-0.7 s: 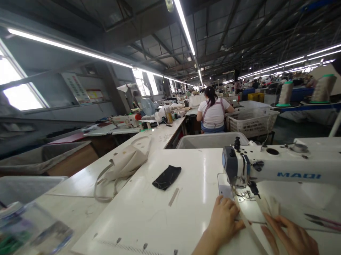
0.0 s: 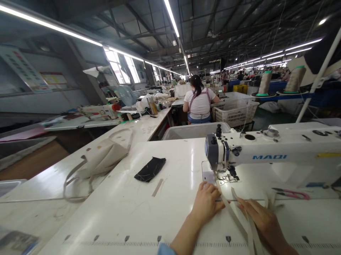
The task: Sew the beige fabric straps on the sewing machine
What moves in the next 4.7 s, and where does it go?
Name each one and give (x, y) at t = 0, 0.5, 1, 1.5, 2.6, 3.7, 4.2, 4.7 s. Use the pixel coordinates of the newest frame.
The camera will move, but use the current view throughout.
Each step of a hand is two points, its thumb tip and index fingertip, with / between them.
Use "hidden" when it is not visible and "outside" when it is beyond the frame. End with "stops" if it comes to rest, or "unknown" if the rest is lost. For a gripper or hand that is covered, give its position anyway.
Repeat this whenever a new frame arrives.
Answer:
bunch of beige fabric straps: (256, 223) (258, 223) (258, 225) (254, 219) (254, 225) (257, 230) stops
beige fabric strap: (231, 211) (232, 214) (232, 211) (226, 209) (229, 209) (221, 189) (220, 185) (220, 183)

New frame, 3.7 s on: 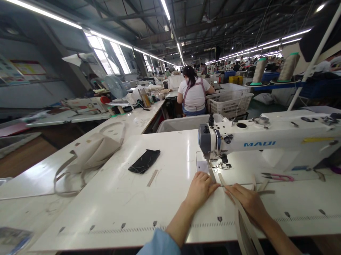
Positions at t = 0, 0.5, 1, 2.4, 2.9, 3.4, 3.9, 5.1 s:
bunch of beige fabric straps: (244, 211) (245, 213) (245, 213) (233, 208) (237, 210) (239, 205) (238, 203) (239, 212)
beige fabric strap: (232, 198) (234, 200) (234, 200) (218, 193) stops
left hand: (218, 185)/(214, 184) (219, 187)/(215, 185) (216, 184)/(215, 184) (213, 185)/(214, 178) (215, 187)/(215, 181) (213, 189)/(213, 183) (211, 189)/(211, 183) (216, 188)/(214, 185)
right hand: (229, 194)/(224, 188) (230, 194)/(225, 187) (230, 195)/(224, 188) (216, 189)/(213, 184) (222, 198)/(215, 188) (224, 197)/(215, 188) (225, 197)/(215, 189) (226, 205)/(218, 203)

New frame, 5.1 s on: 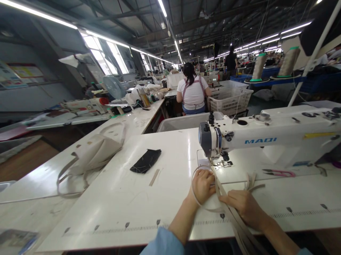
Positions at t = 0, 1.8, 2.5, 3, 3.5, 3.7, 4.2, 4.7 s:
bunch of beige fabric straps: (241, 209) (285, 215) (258, 204) (249, 208) (249, 209) (247, 208) (243, 207) (231, 201)
beige fabric strap: (220, 191) (225, 206) (226, 207) (225, 202) (220, 190) (215, 180) (212, 169) hidden
beige fabric strap: hidden hidden hidden (240, 198) (239, 201) (237, 200) (231, 197) (220, 187)
left hand: (217, 186)/(215, 183) (221, 186)/(218, 180) (218, 186)/(218, 179) (219, 186)/(217, 181) (216, 184)/(218, 180) (216, 184)/(217, 182) (214, 179)/(216, 176) (211, 179)/(214, 173)
right hand: (228, 202)/(220, 200) (292, 227)/(279, 201) (242, 183)/(239, 179) (236, 193)/(229, 184) (232, 197)/(227, 189) (231, 197)/(226, 190) (226, 190)/(221, 183) (215, 179)/(212, 173)

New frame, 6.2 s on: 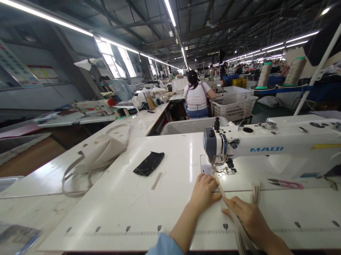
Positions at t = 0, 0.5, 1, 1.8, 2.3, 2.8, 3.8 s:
beige fabric strap: (224, 197) (222, 194) (224, 198) (229, 209) (229, 209) (230, 211) (228, 212)
left hand: (220, 193)/(220, 187) (220, 196)/(219, 188) (225, 200)/(220, 188) (223, 194)/(221, 187) (223, 195)/(221, 187) (224, 195)/(221, 187) (221, 193)/(221, 188)
right hand: (227, 213)/(222, 201) (227, 208)/(221, 197) (229, 206)/(223, 197) (234, 201)/(233, 195) (234, 198)/(234, 189) (234, 201)/(232, 189) (234, 203)/(229, 192)

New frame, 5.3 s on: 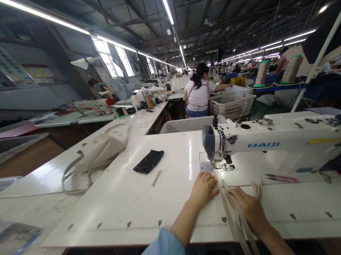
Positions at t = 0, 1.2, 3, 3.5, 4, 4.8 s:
beige fabric strap: (225, 204) (216, 178) hidden hidden hidden hidden
beige fabric strap: (235, 204) (232, 200) (216, 185) (216, 183) (219, 190) (225, 198)

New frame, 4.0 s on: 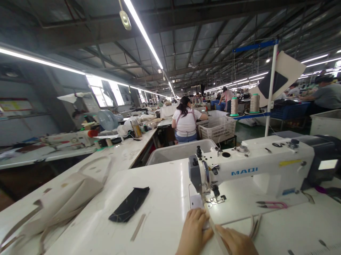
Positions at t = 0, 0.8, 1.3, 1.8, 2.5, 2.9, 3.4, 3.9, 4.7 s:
beige fabric strap: (216, 234) (224, 244) (227, 253) (226, 252) (227, 254) outside outside outside (227, 249)

